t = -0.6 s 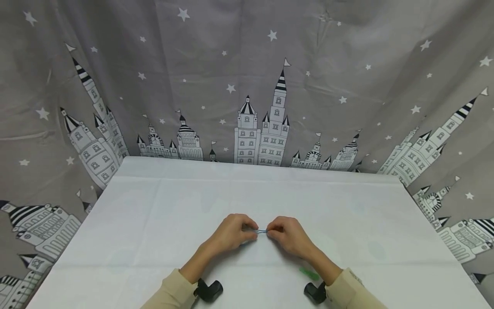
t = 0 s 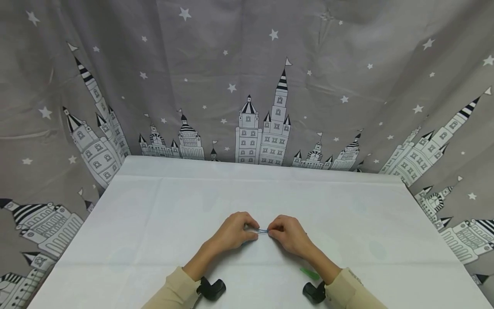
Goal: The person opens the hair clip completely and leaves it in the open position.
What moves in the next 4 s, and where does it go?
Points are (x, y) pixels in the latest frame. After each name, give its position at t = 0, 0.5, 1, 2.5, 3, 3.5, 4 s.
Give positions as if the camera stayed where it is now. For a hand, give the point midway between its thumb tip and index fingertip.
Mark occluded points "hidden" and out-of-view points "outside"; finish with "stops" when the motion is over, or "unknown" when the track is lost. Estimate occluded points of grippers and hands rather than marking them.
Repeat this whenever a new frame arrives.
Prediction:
right hand: (259, 231) (259, 231) (258, 232) (258, 233) (258, 233) (261, 231) (273, 232)

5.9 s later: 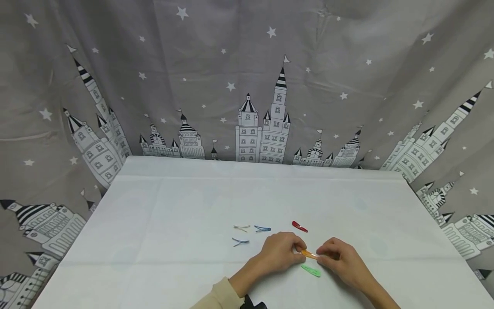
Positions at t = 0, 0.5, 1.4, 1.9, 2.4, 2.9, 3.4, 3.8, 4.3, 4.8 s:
orange snap hair clip: (309, 255) (309, 254) (309, 255) (309, 254) (310, 254) (311, 254) (307, 251) (292, 249) (277, 246) (275, 248)
left hand: (295, 253) (295, 254) (295, 255) (295, 254) (296, 255) (297, 254) (293, 251) (278, 249) (263, 248) (261, 250)
right hand: (306, 255) (306, 256) (305, 255) (306, 256) (306, 257) (306, 256) (301, 253) (286, 253) (271, 249) (267, 250)

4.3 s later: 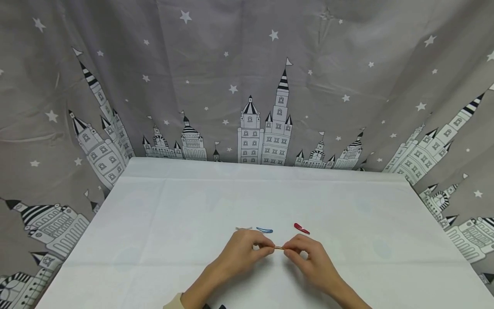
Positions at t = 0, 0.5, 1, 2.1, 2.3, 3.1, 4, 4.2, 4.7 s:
orange snap hair clip: (279, 248) (277, 249) (276, 249) (273, 255) (273, 255) (269, 247) (265, 241) stops
left hand: (265, 250) (263, 251) (264, 252) (259, 256) (259, 256) (254, 247) (251, 240) stops
right hand: (273, 251) (269, 251) (269, 251) (266, 256) (265, 256) (263, 249) (262, 241) stops

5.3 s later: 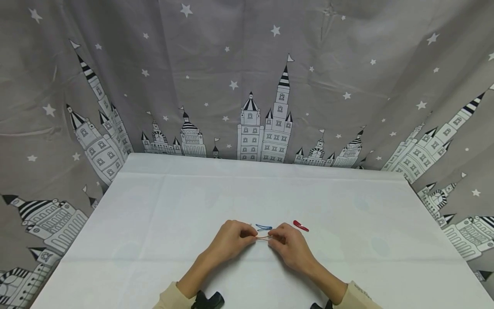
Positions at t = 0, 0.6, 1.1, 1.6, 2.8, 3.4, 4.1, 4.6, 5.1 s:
left hand: (248, 237) (247, 237) (247, 237) (247, 237) (261, 227) (278, 216) (288, 221) stops
right hand: (259, 238) (259, 240) (260, 239) (260, 240) (272, 238) (301, 228) (299, 226) (299, 229) (298, 230)

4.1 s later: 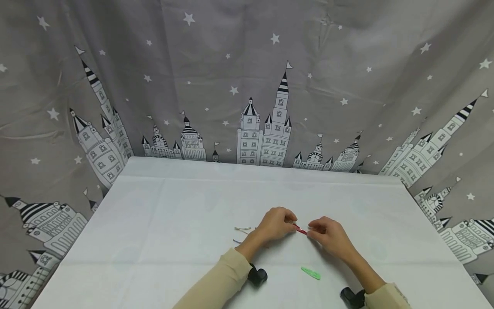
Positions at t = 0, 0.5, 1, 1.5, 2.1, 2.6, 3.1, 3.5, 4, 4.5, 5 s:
red snap hair clip: (300, 230) (301, 230) (300, 230) (300, 229) (300, 229) (301, 229) (300, 229) (296, 230) (285, 235) (281, 246) (280, 251)
left hand: (287, 224) (287, 224) (287, 225) (287, 226) (287, 228) (287, 227) (286, 227) (281, 229) (271, 234) (267, 245) (266, 251)
right hand: (298, 229) (298, 232) (297, 233) (297, 233) (297, 233) (297, 233) (297, 231) (292, 233) (279, 238) (274, 251) (273, 254)

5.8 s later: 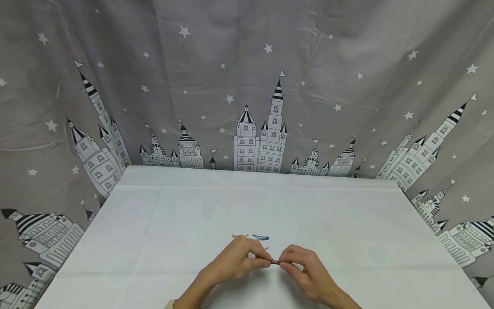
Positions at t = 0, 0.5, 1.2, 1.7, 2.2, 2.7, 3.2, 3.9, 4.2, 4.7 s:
red snap hair clip: (276, 262) (275, 265) (275, 268) (276, 270) (275, 267) (275, 263) (276, 259) (284, 240) (284, 237) (286, 236)
left hand: (262, 263) (262, 266) (262, 269) (263, 272) (263, 268) (261, 266) (262, 261) (270, 241) (270, 237) (271, 237)
right hand: (269, 265) (269, 268) (270, 270) (270, 272) (269, 269) (268, 263) (270, 259) (279, 239) (279, 236) (280, 235)

